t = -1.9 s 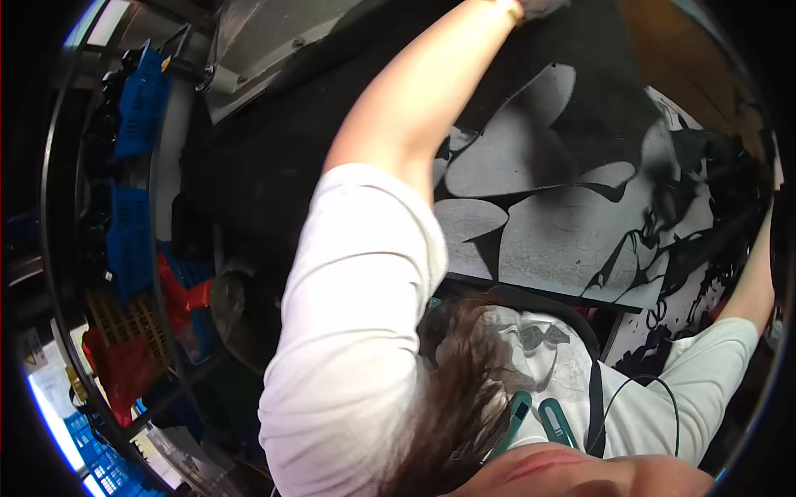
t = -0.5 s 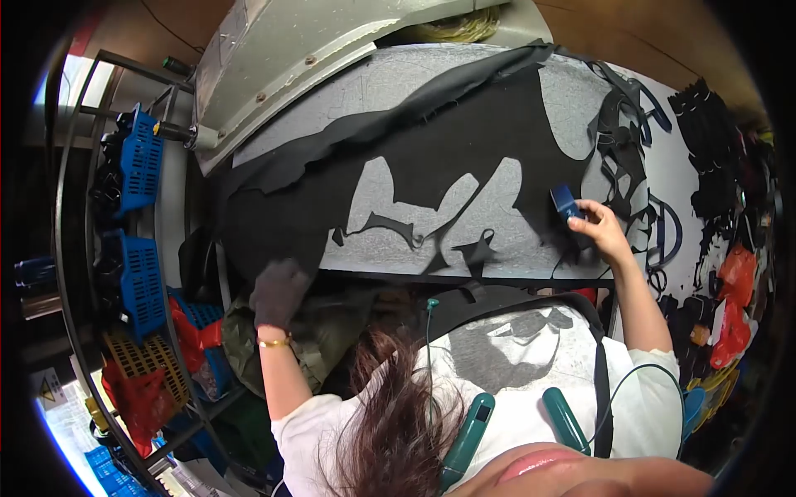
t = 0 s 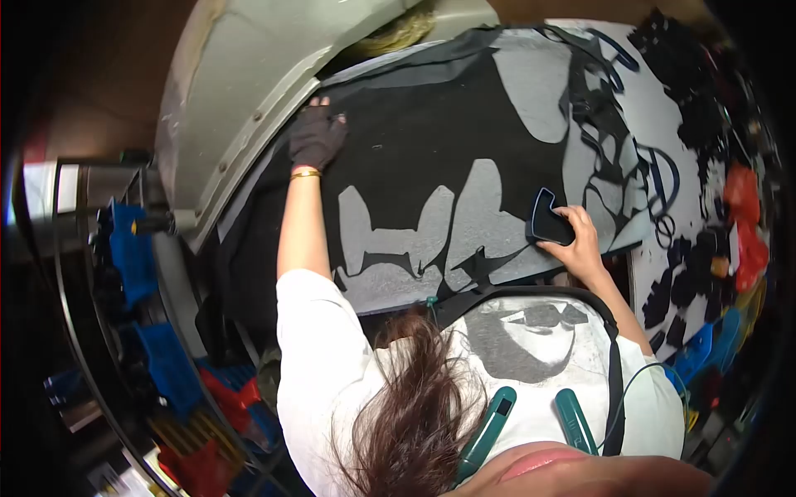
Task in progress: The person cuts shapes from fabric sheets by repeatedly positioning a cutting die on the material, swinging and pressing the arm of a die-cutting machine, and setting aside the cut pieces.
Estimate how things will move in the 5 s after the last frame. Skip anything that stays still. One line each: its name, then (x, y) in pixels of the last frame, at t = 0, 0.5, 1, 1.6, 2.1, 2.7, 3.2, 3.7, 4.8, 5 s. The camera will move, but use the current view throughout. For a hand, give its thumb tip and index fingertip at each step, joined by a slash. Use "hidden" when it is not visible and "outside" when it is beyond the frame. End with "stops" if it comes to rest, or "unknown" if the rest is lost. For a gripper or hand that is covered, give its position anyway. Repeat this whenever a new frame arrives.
blue metal cutting die: (549, 219) (569, 182) (576, 247) (515, 193) (512, 196) (507, 193) (510, 194) (513, 194) (512, 164) (510, 164)
grey swing arm of the cutting press: (249, 87) (249, 87) (249, 75) (251, 111) (292, 182) (400, 196) (417, 165) (378, 172) (344, 180) (369, 190)
left hand: (345, 121)/(328, 99) (186, 147)/(166, 157) (137, 205)/(129, 205) (151, 224)/(153, 227) (209, 275)/(211, 272) (469, 281)/(470, 261) (543, 198)/(544, 203) (368, 296)/(413, 271) (287, 316)/(323, 314) (381, 312)/(395, 298)
right hand: (546, 243)/(560, 212) (557, 204)/(577, 182) (579, 272)/(578, 250) (533, 215)/(525, 182) (542, 211)/(544, 202) (530, 206)/(529, 179) (561, 197)/(562, 192) (534, 216)/(538, 206) (523, 192)/(533, 183) (523, 191)/(533, 184)

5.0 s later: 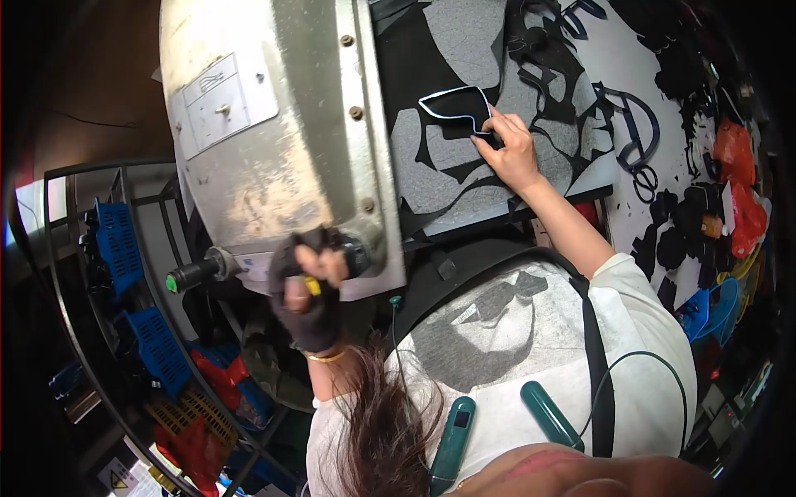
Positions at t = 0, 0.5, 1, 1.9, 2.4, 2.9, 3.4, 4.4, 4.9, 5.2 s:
blue metal cutting die: (459, 109) (456, 100) (453, 91) (411, 33) (404, 33) (413, 28) (406, 30) (391, 33) (420, 59) (424, 88)
grey swing arm of the cutting press: (274, 143) (359, 107) (321, 112) (237, 143) (229, 121) (274, 92) (342, 77) (232, 141) (223, 147) (218, 142)
left hand: (290, 281)/(311, 264) (568, 154)/(549, 137) (464, 222)/(463, 200) (182, 317)/(212, 313) (185, 314)/(211, 315) (379, 326)/(392, 288) (557, 154)/(554, 174) (201, 323)/(224, 324) (184, 318)/(200, 317) (184, 312)/(197, 314)
right hand: (478, 138)/(488, 129) (536, 116)/(538, 107) (459, 98)/(456, 86) (423, 40)/(432, 29) (413, 58)/(423, 47) (420, 57)/(431, 31) (541, 75)/(543, 74) (404, 53)/(410, 40) (446, 78)/(453, 69) (442, 119)/(449, 100)

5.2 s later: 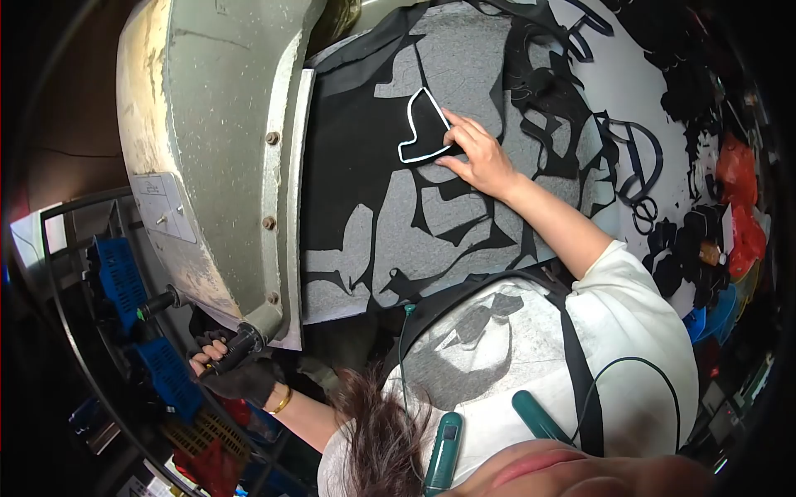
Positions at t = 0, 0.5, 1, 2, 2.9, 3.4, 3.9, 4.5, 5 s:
blue metal cutting die: (425, 128) (427, 130) (431, 125) (439, 116) (478, 253) (563, 263) (548, 243) (473, 240) (374, 163)
grey swing arm of the cutting press: (211, 174) (229, 179) (320, 143) (229, 132) (195, 76) stops
stack of cut black fabric pieces: hidden hidden hidden hidden hidden (596, 294) (649, 266) hidden hidden
left hand: (189, 358)/(203, 360) (246, 378)/(264, 380) (520, 362)/(507, 323) (250, 392)/(277, 371) (458, 257)/(460, 239) (571, 273)/(567, 250) (545, 246)/(537, 246) (483, 256)/(481, 251) (311, 244)/(308, 228)
right hand: (443, 159)/(451, 141) (443, 158)/(451, 140) (492, 131)/(496, 125) (454, 110)/(455, 111) (483, 295)/(499, 265) (608, 295)/(606, 265) (642, 268)/(649, 263) (517, 289)/(520, 270) (401, 205)/(404, 191)

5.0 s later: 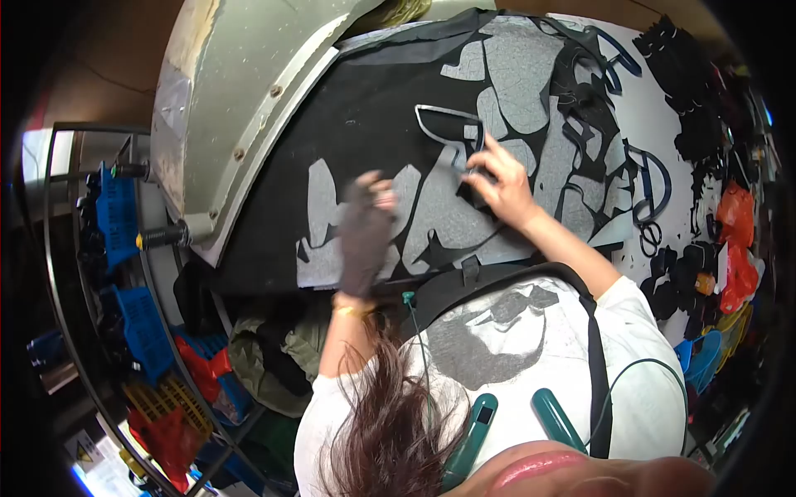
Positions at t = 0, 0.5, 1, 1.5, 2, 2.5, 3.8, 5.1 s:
blue metal cutting die: (453, 134) (452, 89) (452, 85) (451, 87) (459, 89) (466, 90) (404, 92) hidden
grey swing arm of the cutting press: (230, 112) (237, 98) (243, 109) (294, 148) (379, 135) (347, 145) (257, 121) (318, 147)
left hand: (380, 194)/(375, 180) (136, 225)/(132, 227) (136, 241)/(142, 240) (296, 322)/(315, 308) (542, 262)/(541, 263) (434, 334)/(458, 286) (157, 272)/(178, 272) (377, 307)/(410, 297)
right hand: (468, 179)/(473, 166) (463, 122)/(469, 113) (463, 118)/(468, 109) (471, 119)/(482, 99) (530, 137)/(531, 135) (476, 110)/(492, 89) (424, 120)/(428, 105) (489, 120)/(491, 119)

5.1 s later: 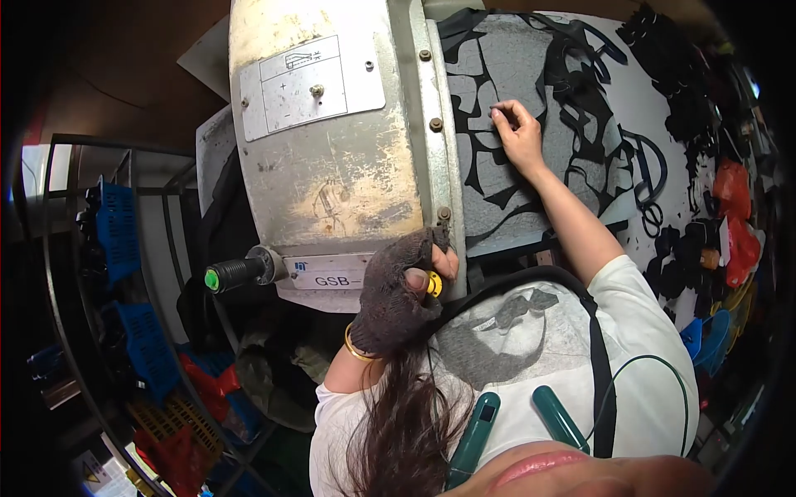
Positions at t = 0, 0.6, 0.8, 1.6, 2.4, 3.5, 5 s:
blue metal cutting die: hidden (420, 80) (431, 87) (441, 167) (434, 131) (422, 126) hidden
grey swing arm of the cutting press: (336, 137) (281, 146) (257, 146) (251, 133) (240, 156) (247, 138) (407, 123)
left hand: (419, 272)/(441, 273) (227, 301)/(254, 283) (186, 275)/(200, 275) (158, 274)/(171, 267) (155, 280)/(169, 270) (156, 277)/(168, 268) (480, 262)/(486, 254)
right hand: (493, 111)/(494, 110) (436, 100)/(447, 94) (437, 108)/(453, 105) (468, 172)/(472, 160) (459, 133)/(459, 119) (448, 154)/(442, 122) (510, 144)/(511, 138)

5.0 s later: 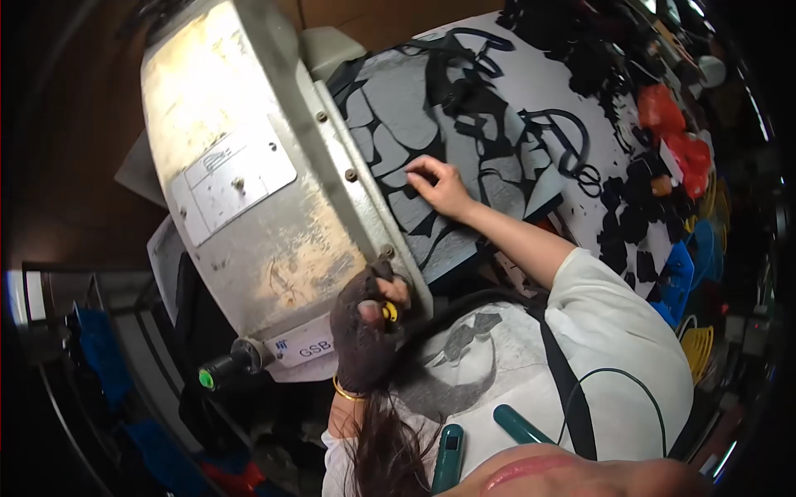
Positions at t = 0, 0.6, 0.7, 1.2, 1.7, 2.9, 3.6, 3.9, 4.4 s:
blue metal cutting die: hidden (340, 180) (337, 161) (394, 185) (406, 171) (294, 205) (314, 206) stops
grey swing arm of the cutting press: (274, 205) (218, 245) (208, 271) (169, 150) (169, 150) (158, 226) (219, 247) (229, 242) (225, 254)
left hand: (375, 305)/(399, 292) (239, 389)/(262, 362) (213, 384)/(223, 368) (226, 294)/(216, 290) (255, 207)/(240, 192) (108, 377)/(111, 369) (125, 385)/(134, 368) (138, 395)/(148, 381) (122, 362)/(125, 355)
right hand: (411, 177)/(410, 171) (356, 201)/(360, 183) (355, 181)/(363, 175) (393, 195)/(379, 187) (420, 160)/(418, 155) (332, 227)/(324, 213) (354, 195)/(355, 188) (346, 192)/(347, 189) (332, 213)/(327, 195)

